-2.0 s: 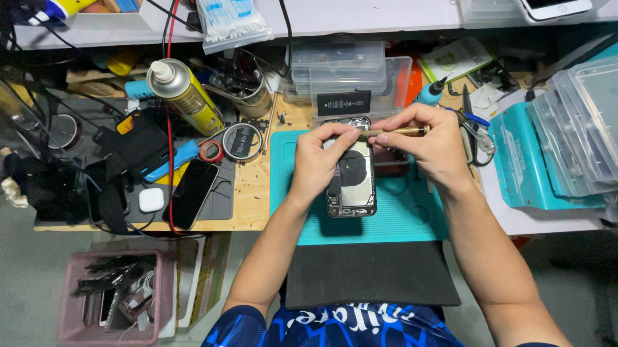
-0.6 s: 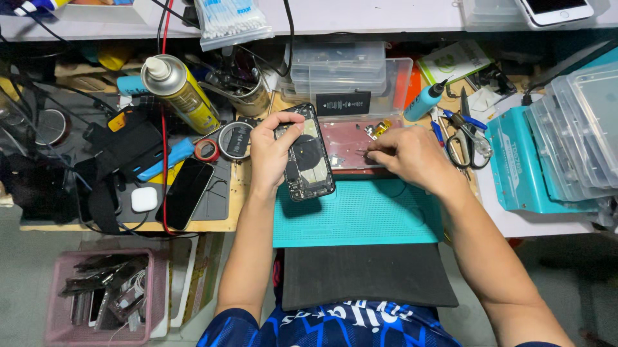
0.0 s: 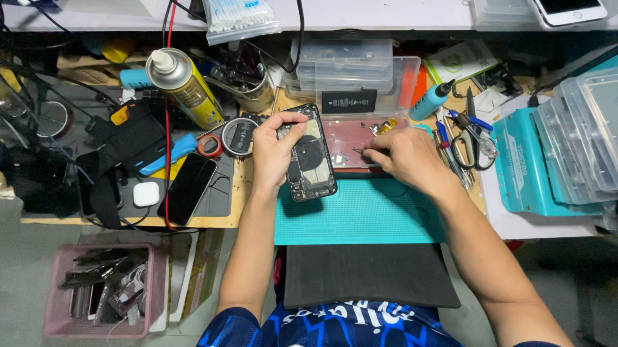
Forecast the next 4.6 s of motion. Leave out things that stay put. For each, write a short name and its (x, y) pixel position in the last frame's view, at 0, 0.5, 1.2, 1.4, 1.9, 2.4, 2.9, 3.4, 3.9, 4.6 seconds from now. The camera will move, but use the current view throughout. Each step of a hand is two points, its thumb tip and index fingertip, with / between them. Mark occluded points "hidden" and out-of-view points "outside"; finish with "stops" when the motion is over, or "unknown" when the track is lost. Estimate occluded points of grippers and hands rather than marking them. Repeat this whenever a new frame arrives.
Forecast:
opened black phone chassis: (307, 153) (326, 167) (350, 170) (350, 171) (348, 174) (351, 172) (358, 167) (349, 163) stops
gold precision screwdriver: (379, 150) (399, 139) (398, 150) (398, 149) (395, 151) (401, 150) (425, 146) (422, 134) (426, 136) (407, 145)
left hand: (305, 126)/(305, 120) (334, 141)/(334, 131) (365, 147)/(361, 133) (363, 147)/(360, 137) (360, 150)/(359, 141) (364, 148)/(364, 140) (372, 143)/(373, 134) (359, 138)/(354, 111) (363, 130)/(350, 98) (357, 130)/(348, 127)
right hand: (368, 154)/(369, 148) (401, 133)/(391, 137) (402, 138)/(393, 147) (401, 139)/(390, 146) (399, 145)/(390, 147) (401, 146)/(393, 149) (406, 151)/(399, 140) (412, 142)/(409, 122) (414, 136)/(415, 119) (401, 146)/(401, 132)

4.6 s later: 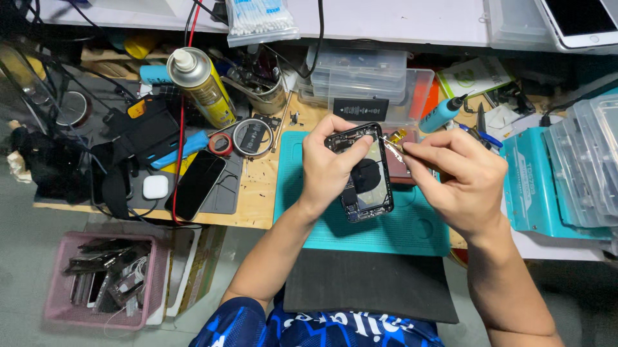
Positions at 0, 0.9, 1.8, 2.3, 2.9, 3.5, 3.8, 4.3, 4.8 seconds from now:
opened black phone chassis: (361, 173) (358, 158) (362, 141) (373, 141) (381, 150) (385, 144) (369, 152) (373, 161) (377, 165)
gold precision screwdriver: (417, 155) (407, 157) (418, 151) (433, 151) (444, 161) (442, 155) (427, 157) (431, 158) (430, 151)
left hand: (368, 138)/(359, 134) (371, 140)/(360, 138) (376, 129)/(364, 126) (386, 130)/(375, 127) (395, 137)/(387, 137) (400, 134)/(389, 133) (382, 138)/(367, 137) (374, 132)/(361, 128) (376, 137)/(367, 122)
right hand: (411, 156)/(412, 143) (407, 158)/(406, 145) (401, 152)/(414, 139) (413, 143)/(422, 134) (425, 158)/(436, 145) (431, 141)/(430, 135) (412, 153)/(416, 140) (412, 154)/(415, 139) (410, 145)/(415, 130)

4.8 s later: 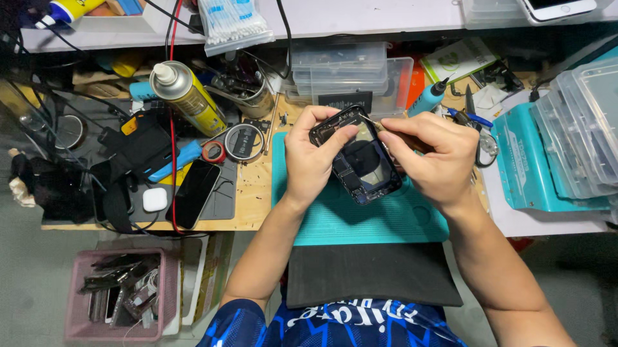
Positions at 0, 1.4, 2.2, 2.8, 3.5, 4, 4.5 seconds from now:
opened black phone chassis: (356, 156) (296, 153) (304, 153) (321, 146) (313, 149) (323, 158) (331, 160)
gold precision screwdriver: (404, 138) (389, 132) (367, 116) (417, 112) (396, 122) (416, 108) (420, 100)
left hand: (353, 129)/(342, 116) (286, 116)/(274, 106) (295, 116)/(284, 105) (308, 112)/(304, 101) (302, 116)/(299, 108) (321, 127)/(323, 120) (336, 131)/(332, 116)
right hand: (384, 133)/(387, 119) (382, 139)/(369, 126) (357, 124)/(365, 130) (404, 121)/(407, 113) (387, 128)/(388, 124) (405, 112)/(407, 108) (410, 101)/(414, 96)

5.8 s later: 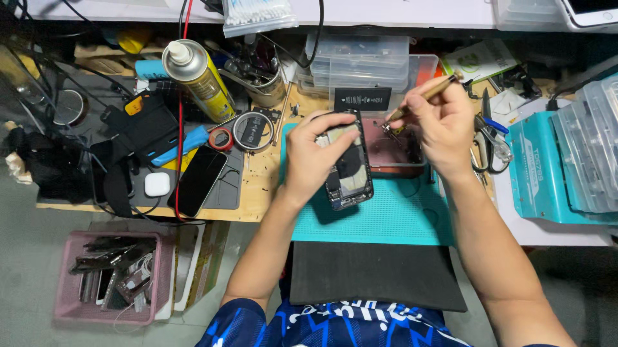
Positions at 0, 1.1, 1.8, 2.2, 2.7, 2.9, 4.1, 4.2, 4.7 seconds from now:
opened black phone chassis: (345, 161) (372, 176) (371, 174) (370, 173) (371, 174) (372, 173) (366, 169) (363, 167) (365, 154)
gold precision screwdriver: (423, 97) (454, 106) (461, 120) (460, 122) (461, 122) (462, 122) (466, 119) (468, 116) (442, 123)
left hand: (354, 134)/(351, 116) (388, 150)/(386, 140) (383, 149)/(382, 139) (384, 150)/(382, 139) (386, 150)/(384, 139) (385, 149)/(385, 139) (367, 139)/(368, 128) (359, 129)/(361, 116) (353, 127)/(344, 118)
right hand: (416, 97)/(416, 96) (441, 107)/(445, 108) (440, 120)/(452, 118) (437, 124)/(450, 121) (440, 124)/(452, 120) (439, 124)/(450, 121) (444, 116)/(456, 119) (447, 117)/(460, 114) (430, 123)/(477, 105)

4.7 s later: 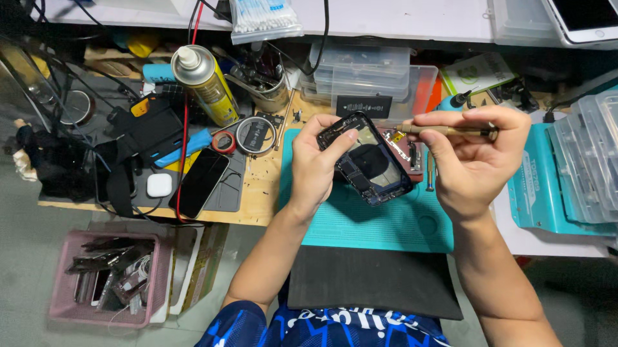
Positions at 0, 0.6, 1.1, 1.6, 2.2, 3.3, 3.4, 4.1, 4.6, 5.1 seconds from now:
opened black phone chassis: (365, 159) (353, 170) (351, 169) (350, 165) (339, 151) (366, 126) (368, 125) (371, 137) (369, 147) (370, 147)
gold precision screwdriver: (439, 130) (421, 152) (415, 153) (410, 153) (393, 153) (432, 132) (434, 132) (434, 135) (426, 134) (428, 137)
left hand: (354, 132)/(346, 123) (349, 136)/(336, 136) (350, 138)/(337, 136) (354, 140)/(337, 136) (350, 137)/(341, 134) (379, 112)/(374, 110) (381, 111)/(376, 109) (379, 118)/(366, 113) (376, 122)/(364, 116) (376, 124)/(367, 116)
right hand: (429, 130)/(473, 113) (403, 150)/(434, 143) (397, 151)/(425, 144) (392, 152)/(417, 148) (389, 155)/(388, 153) (408, 125)/(425, 118) (413, 119)/(428, 115) (414, 133)/(428, 127) (416, 135)/(426, 131) (418, 137)/(429, 133)

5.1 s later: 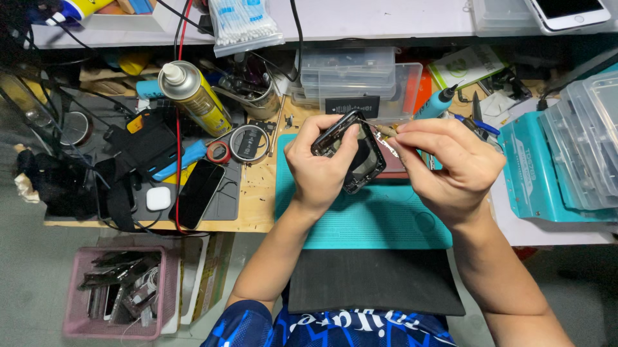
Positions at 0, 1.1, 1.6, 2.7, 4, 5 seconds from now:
opened black phone chassis: (351, 150) (357, 161) (357, 159) (349, 154) (307, 153) (322, 154)
gold precision screwdriver: (403, 137) (406, 137) (407, 137) (392, 141) (410, 130) (413, 103)
left hand: (355, 127)/(345, 119) (352, 132)/(342, 106) (353, 131)/(342, 105) (349, 129)/(337, 107) (298, 121)/(284, 107) (320, 124)/(306, 105)
right hand: (395, 137)/(403, 134) (393, 136)/(404, 132) (397, 135)/(405, 133) (375, 136)/(380, 124) (404, 133)/(395, 124) (405, 112)/(406, 111)

